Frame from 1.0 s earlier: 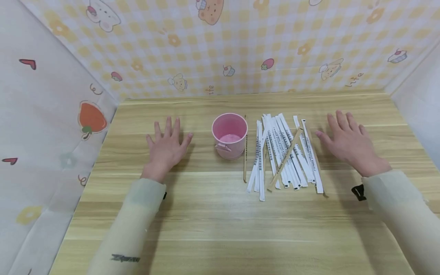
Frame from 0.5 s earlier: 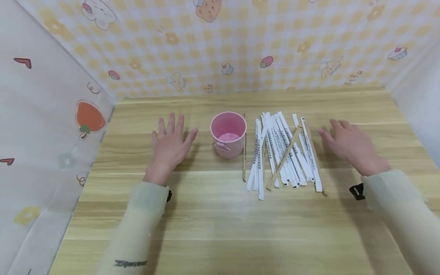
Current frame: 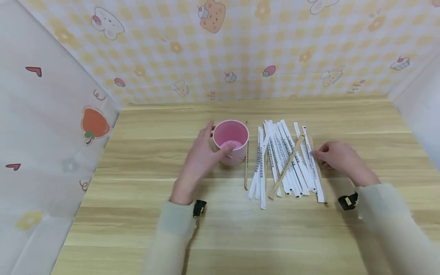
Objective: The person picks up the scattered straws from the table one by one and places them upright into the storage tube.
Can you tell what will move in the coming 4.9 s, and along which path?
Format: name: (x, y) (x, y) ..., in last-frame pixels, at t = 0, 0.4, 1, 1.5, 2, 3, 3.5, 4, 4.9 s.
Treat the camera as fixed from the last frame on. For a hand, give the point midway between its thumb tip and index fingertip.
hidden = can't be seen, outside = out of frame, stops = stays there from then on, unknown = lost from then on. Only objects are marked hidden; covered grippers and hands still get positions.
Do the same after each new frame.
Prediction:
brown paper-wrapped straw: (319, 169) (313, 159) (313, 161) (317, 155) (319, 133) (272, 107) (238, 121) (226, 129) (215, 122)
left hand: (219, 131) (228, 133) (228, 135) (229, 137) (227, 140) (227, 145) stops
right hand: (314, 157) (310, 158) (311, 158) (317, 150) (321, 127) (270, 113) (243, 124) (231, 137) (234, 141)

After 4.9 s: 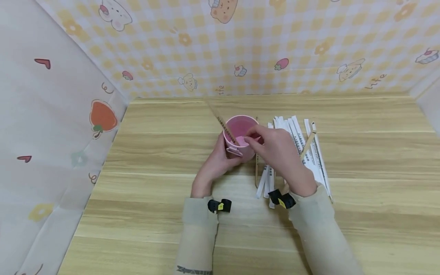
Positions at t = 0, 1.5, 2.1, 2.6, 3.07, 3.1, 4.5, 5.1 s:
white paper-wrapped straw: (322, 160) (322, 161) (325, 157) (327, 119) (294, 90) (290, 89) (225, 114) (224, 113)
right hand: (244, 138) (316, 148) (324, 145) (328, 113) (294, 93) (290, 93) (228, 118) (253, 112)

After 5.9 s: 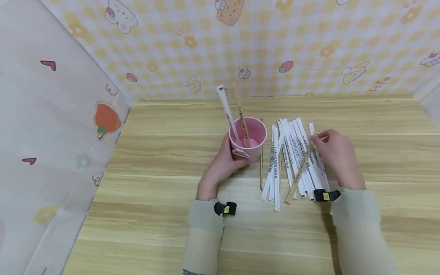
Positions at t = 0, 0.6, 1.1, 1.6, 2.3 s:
brown paper-wrapped straw: (301, 169) (303, 169) (312, 171) (313, 154) (306, 86)
right hand: (313, 138) (309, 152) (312, 152) (319, 132) (316, 80)

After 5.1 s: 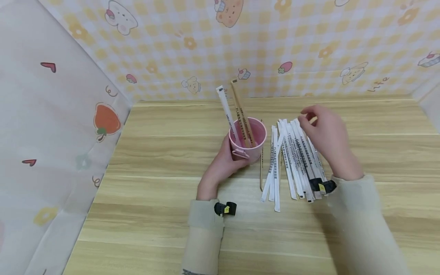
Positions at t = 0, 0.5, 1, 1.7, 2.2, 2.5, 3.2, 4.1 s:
white paper-wrapped straw: (318, 163) (318, 163) (318, 163) (318, 162) (323, 150) (319, 130) (292, 80) (245, 115)
right hand: (300, 114) (318, 136) (316, 157) (315, 164) (321, 148) (319, 130) (284, 90) (243, 124)

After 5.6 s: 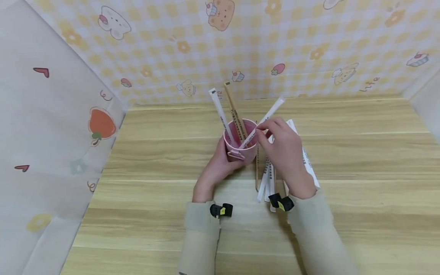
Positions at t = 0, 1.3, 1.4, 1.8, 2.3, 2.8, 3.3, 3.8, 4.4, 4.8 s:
wide white paper-wrapped straw: (307, 160) (305, 159) (306, 159) (306, 156) (314, 129) (300, 106) (276, 109) (283, 80) (245, 104) (238, 111)
right hand: (256, 130) (302, 156) (302, 158) (304, 156) (313, 133) (299, 116) (277, 118) (273, 103) (240, 118) (235, 124)

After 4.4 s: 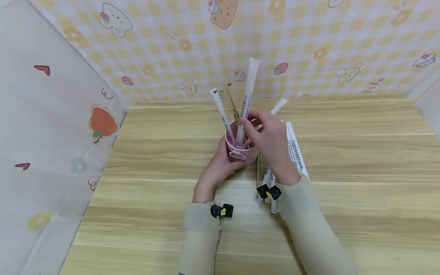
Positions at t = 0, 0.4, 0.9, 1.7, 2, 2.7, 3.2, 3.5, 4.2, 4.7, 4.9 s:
wide white paper-wrapped straw: (247, 104) (240, 111) (231, 115) stops
brown paper-wrapped straw: hidden hidden hidden hidden hidden hidden hidden hidden (301, 162) (304, 152) (309, 141)
right hand: (242, 118) (237, 124) (231, 131) (234, 126) (257, 118) (298, 125) (297, 150) (297, 153) (294, 154) (299, 147) (305, 136)

